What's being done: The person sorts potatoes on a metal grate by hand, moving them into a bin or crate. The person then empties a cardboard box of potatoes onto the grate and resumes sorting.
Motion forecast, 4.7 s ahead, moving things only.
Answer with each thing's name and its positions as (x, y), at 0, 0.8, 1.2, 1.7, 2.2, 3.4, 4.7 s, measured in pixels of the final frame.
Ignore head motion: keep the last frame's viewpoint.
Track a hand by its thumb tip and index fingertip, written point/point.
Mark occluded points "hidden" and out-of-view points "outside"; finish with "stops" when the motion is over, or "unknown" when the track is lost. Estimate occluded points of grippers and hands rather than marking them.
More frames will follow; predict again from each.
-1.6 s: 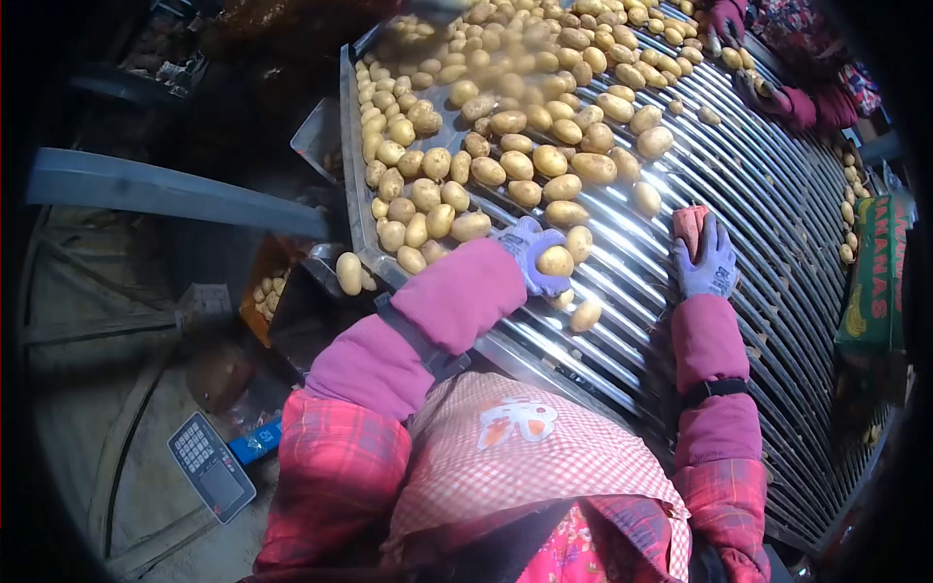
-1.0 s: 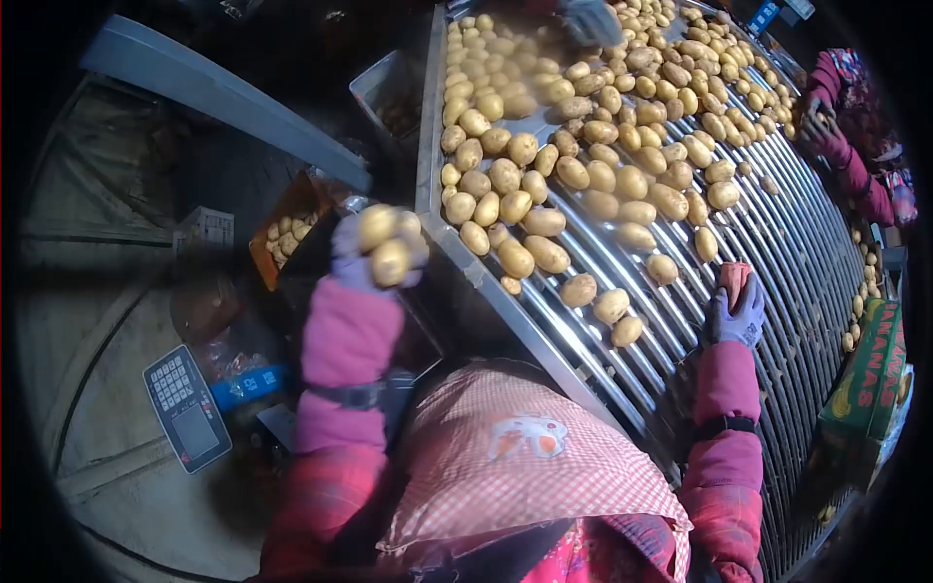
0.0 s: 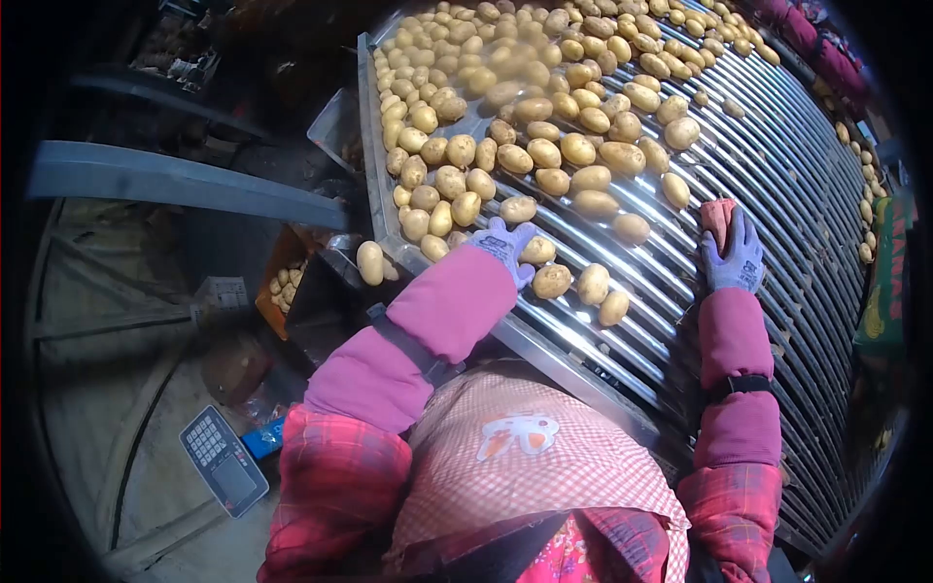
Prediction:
handful of three yellow potatoes: hidden (555, 163) (454, 207) (293, 326) (369, 351) hidden hidden
handful of yellow potatoes: (551, 281) (551, 281) (551, 281) (551, 281) (551, 281) (487, 327) (404, 316)
left hand: (528, 276)/(530, 230) (567, 158)/(563, 149) (434, 188)/(473, 174) (280, 328)/(301, 296) (333, 331)/(327, 328) (480, 289)/(505, 293) (365, 302)/(397, 282)
right hand: (708, 236)/(739, 206) (708, 240)/(739, 207) (712, 236)/(740, 207) (719, 231)/(743, 205) (709, 234)/(738, 205) (515, 233)/(493, 192) (491, 196)/(484, 152)

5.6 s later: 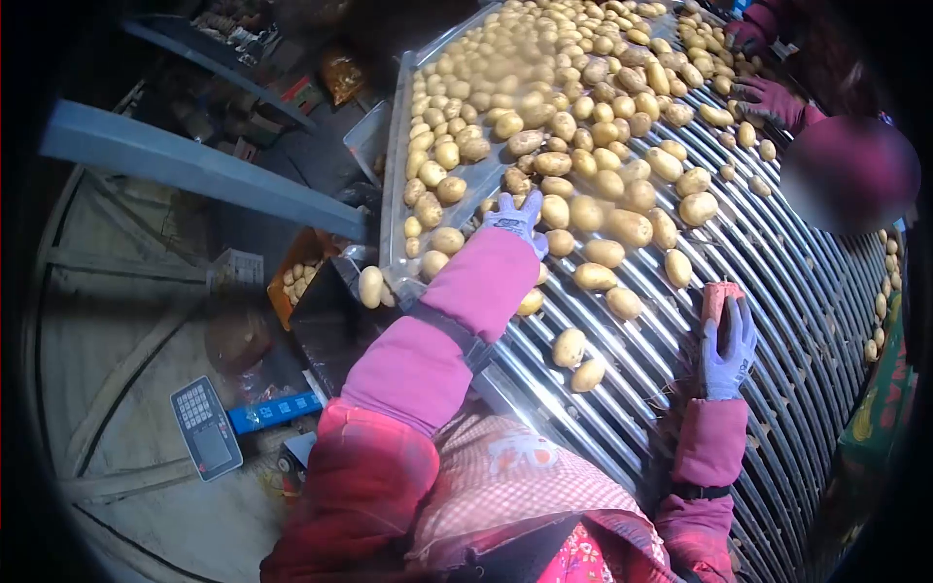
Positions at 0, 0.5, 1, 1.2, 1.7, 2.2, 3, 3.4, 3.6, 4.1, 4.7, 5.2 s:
oval yellow potato: (513, 207) (354, 262) hidden hidden hidden hidden hidden hidden hidden hidden hidden hidden
handful of yellow potatoes: hidden hidden hidden hidden hidden (497, 196) (460, 253) (464, 247) (374, 233) hidden hidden hidden
left hand: (542, 243)/(533, 194) (369, 283)/(351, 244) (389, 223)/(363, 190) (458, 170)/(432, 146) (466, 220)/(470, 188) (504, 197)/(506, 175) (457, 254)/(464, 230) (460, 263)/(470, 228) (377, 254)/(379, 218) (335, 290)/(325, 263) (598, 240)/(594, 194) (512, 328)/(531, 289)
right hand: (713, 323)/(734, 299) (715, 321)/(734, 297) (739, 313)/(761, 303) (733, 309)/(752, 300) stops

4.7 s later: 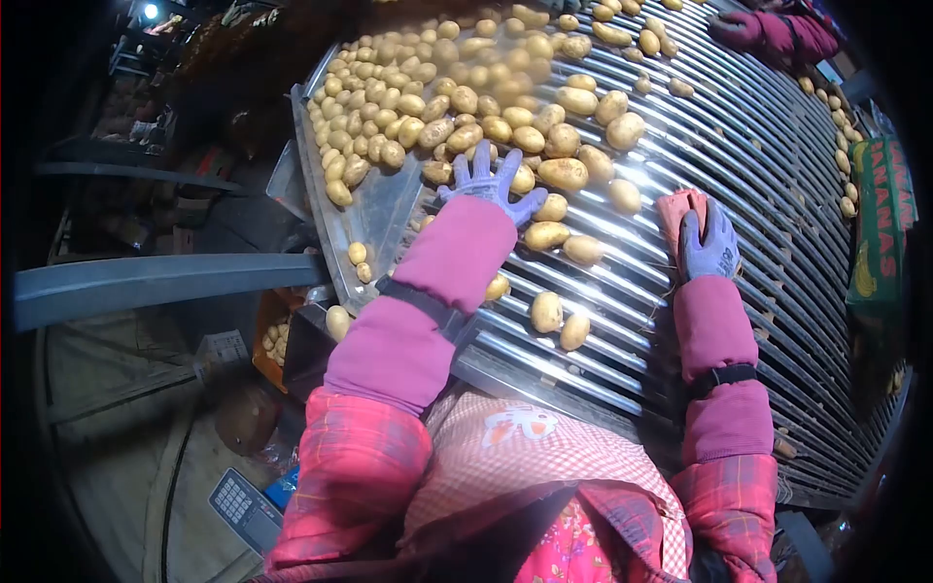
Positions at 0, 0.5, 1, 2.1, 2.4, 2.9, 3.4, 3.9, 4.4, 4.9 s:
oval yellow potato: hidden hidden hidden (516, 175) (501, 162) (498, 203) (333, 242) hidden hidden hidden
left hand: (535, 199)/(515, 156) (483, 315)/(487, 271) (572, 362)/(580, 336) (511, 197)/(513, 165) (506, 176)/(496, 149) (513, 224)/(494, 191) (350, 254)/(338, 238) (358, 312)/(334, 272) (414, 186)/(404, 161) (493, 115)/(473, 86)

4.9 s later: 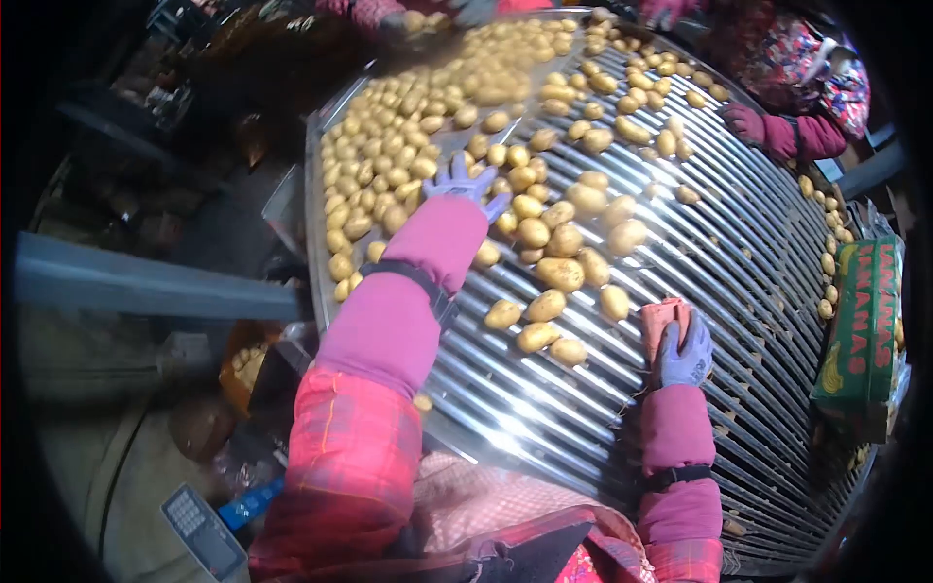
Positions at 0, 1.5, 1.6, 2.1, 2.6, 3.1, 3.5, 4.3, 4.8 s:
small yellow potato: hidden (440, 298) (450, 299) (459, 299) (291, 331) hidden hidden hidden hidden
handful of large blemished potatoes: hidden (475, 342) (475, 342) (475, 342) (475, 342) (475, 342) (461, 350) (474, 354) (465, 381)
left hand: (506, 202)/(492, 167) (437, 313)/(430, 281) (447, 306)/(439, 277) (457, 311)/(452, 283) (308, 340)/(299, 319) (337, 354)/(334, 338) (481, 376)/(479, 334) (418, 337)/(461, 326) (453, 353)/(475, 351)
right hand: (672, 324)/(695, 311) (674, 321)/(697, 307) (674, 319)/(698, 306) (675, 320)/(698, 308) (674, 320)/(697, 307) (673, 321)/(696, 306) (664, 335)/(686, 315) (553, 260)/(570, 223) (589, 341)/(595, 311)

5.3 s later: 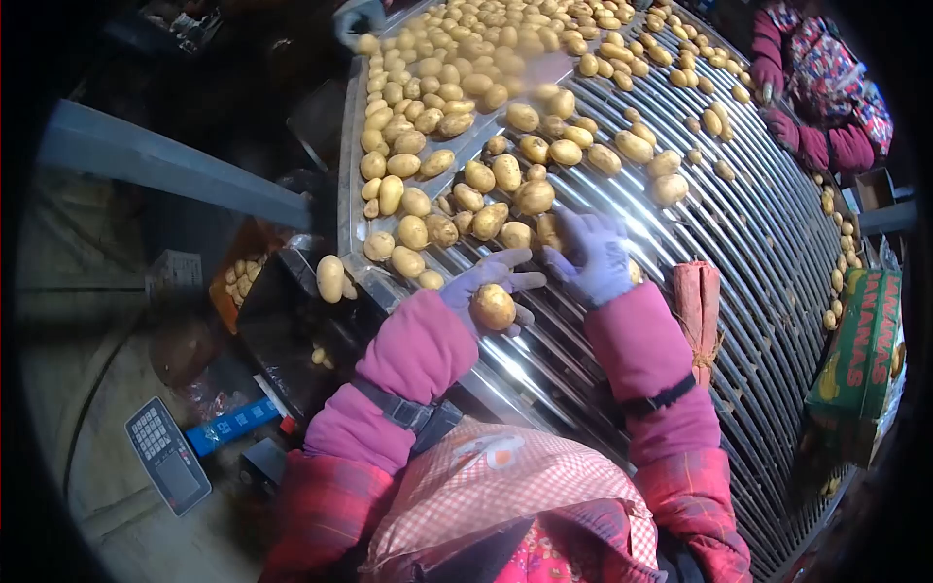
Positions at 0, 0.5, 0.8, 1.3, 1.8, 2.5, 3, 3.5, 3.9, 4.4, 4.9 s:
handful of large blemished potatoes: (493, 306) (477, 266) (476, 264) (483, 268) (488, 270) (244, 325) (224, 271) hidden hidden hidden hidden
large round potato: (668, 189) (668, 189) (668, 189) (669, 187) (563, 207) hidden hidden hidden hidden hidden hidden
handful of yellow potatoes: hidden hidden hidden hidden hidden hidden hidden (504, 275) (531, 222) (511, 299) (530, 285)
left hand: (498, 259)/(529, 258) (444, 225)/(506, 231) (418, 227)/(485, 214) (439, 227)/(503, 218) (437, 236)/(487, 221) (198, 342)/(212, 320) (195, 278)/(214, 267) (519, 233)/(527, 191) (552, 252)/(555, 218) (514, 331)/(519, 289) (530, 320)/(540, 283)
right hand: (546, 255)/(556, 209) (538, 219)/(536, 180) (582, 246)/(593, 208) (663, 192)/(681, 176) (560, 217)/(567, 182) (664, 248)/(683, 235) (656, 254)/(671, 244) (650, 256)/(664, 239) stops

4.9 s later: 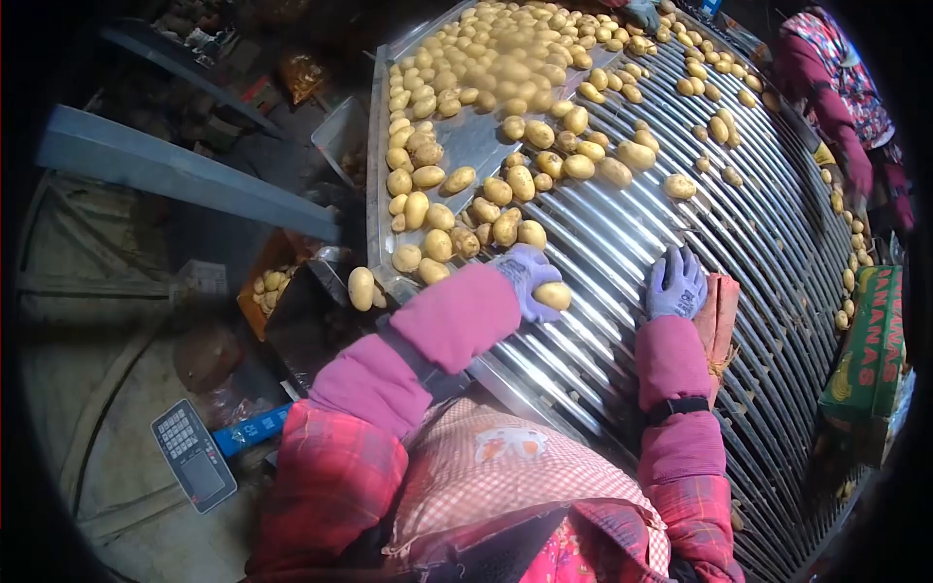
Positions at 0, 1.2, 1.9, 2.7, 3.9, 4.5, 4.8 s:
handful of yellow potatoes: (548, 293) (289, 345) hidden hidden hidden hidden hidden
pair of large yellow potatoes: hidden hidden hidden hidden (507, 237) (495, 227) (482, 219)
left hand: (548, 326)/(557, 291) (279, 338)/(277, 322) (553, 255)/(556, 205) (647, 179)/(655, 152) (503, 206)/(537, 213) (481, 196)/(510, 203) (463, 185)/(504, 191)
right hand: (661, 262)/(674, 247) (663, 259)/(676, 245) (660, 263)/(673, 246) (661, 264)/(675, 247) (594, 120)/(597, 111) (532, 127)/(525, 104) (520, 126)/(524, 107)

